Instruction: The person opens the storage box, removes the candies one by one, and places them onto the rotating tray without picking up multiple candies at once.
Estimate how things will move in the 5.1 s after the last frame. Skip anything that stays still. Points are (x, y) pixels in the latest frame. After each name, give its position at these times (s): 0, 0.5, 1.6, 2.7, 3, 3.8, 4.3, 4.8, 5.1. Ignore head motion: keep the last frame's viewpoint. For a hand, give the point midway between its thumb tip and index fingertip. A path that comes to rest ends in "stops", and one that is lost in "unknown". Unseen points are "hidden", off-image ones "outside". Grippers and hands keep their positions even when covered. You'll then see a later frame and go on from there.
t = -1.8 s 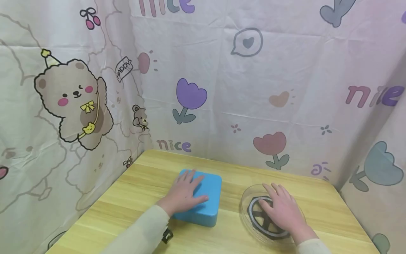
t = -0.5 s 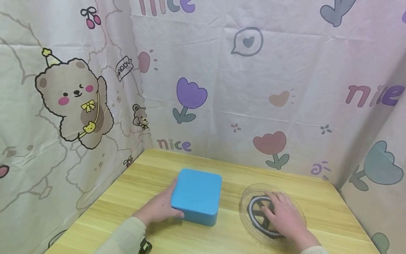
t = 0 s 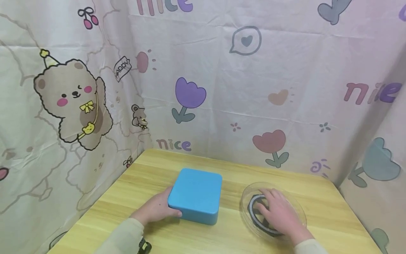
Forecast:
right hand: (254, 197) (238, 192) (191, 181) (188, 173) (188, 172) (189, 175) (187, 174) (188, 173) (192, 170)

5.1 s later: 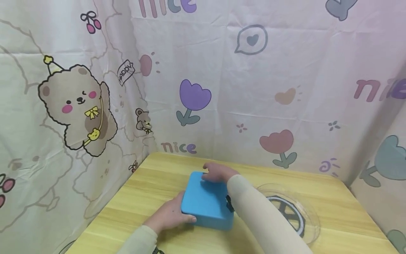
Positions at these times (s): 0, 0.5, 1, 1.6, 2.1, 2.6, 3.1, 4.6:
blue square box lid: (207, 195) (207, 195) (210, 195) (210, 194) (210, 193) (209, 191) (203, 186) (156, 185)
left hand: (188, 206) (186, 197) (188, 192) (188, 193) (188, 193) (187, 190) (181, 186) (143, 182)
right hand: (199, 174) (225, 180) (227, 198) (227, 201) (226, 200) (225, 198) (220, 193) (159, 196)

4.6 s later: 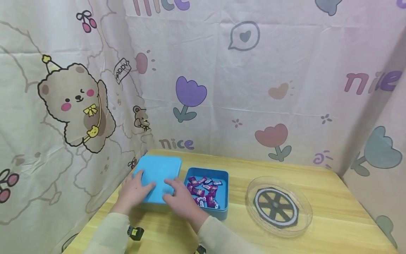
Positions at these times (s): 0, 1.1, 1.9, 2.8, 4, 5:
blue square box lid: (154, 179) (153, 192) stops
left hand: (142, 177) (144, 191) (154, 184) (178, 184) (182, 189) (179, 188)
right hand: (158, 190) (145, 205) (155, 193) (188, 186) (208, 190) (206, 195)

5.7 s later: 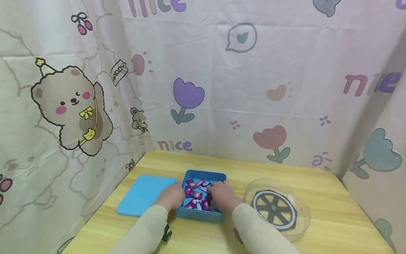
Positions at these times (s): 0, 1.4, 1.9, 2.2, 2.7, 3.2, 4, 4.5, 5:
purple wrapped candy: hidden (245, 184) (259, 194) (260, 195) (259, 197) (260, 198) hidden hidden (263, 199)
right hand: (204, 200) (241, 189) (257, 198) (258, 200) (258, 202) (258, 203) (255, 193) (233, 190) (214, 197)

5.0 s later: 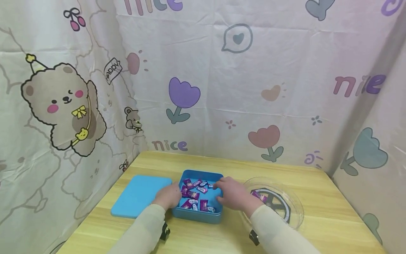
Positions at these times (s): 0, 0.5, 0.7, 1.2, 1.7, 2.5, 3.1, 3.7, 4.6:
purple wrapped candy: (204, 205) (204, 205) (204, 205) (204, 204) (204, 204) (203, 202) (215, 191) (243, 188) (250, 202)
right hand: (211, 196) (201, 202) (199, 204) (198, 209) (198, 208) (199, 205) (211, 194) (240, 193) (248, 207)

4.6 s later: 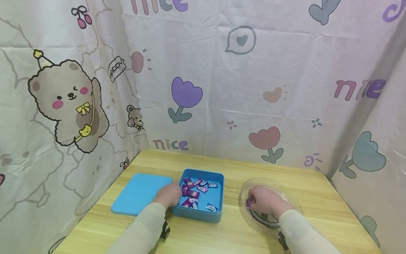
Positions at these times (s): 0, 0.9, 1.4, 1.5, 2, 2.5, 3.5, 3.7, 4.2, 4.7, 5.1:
blue and white wrapped candy: (211, 207) (211, 207) (211, 207) (211, 207) (211, 207) (210, 206) hidden hidden hidden (211, 187) (232, 185)
right hand: (248, 207) (225, 194) (212, 197) (210, 199) (205, 205) (204, 207) (204, 206) (203, 206) (201, 203) (207, 192) (228, 188)

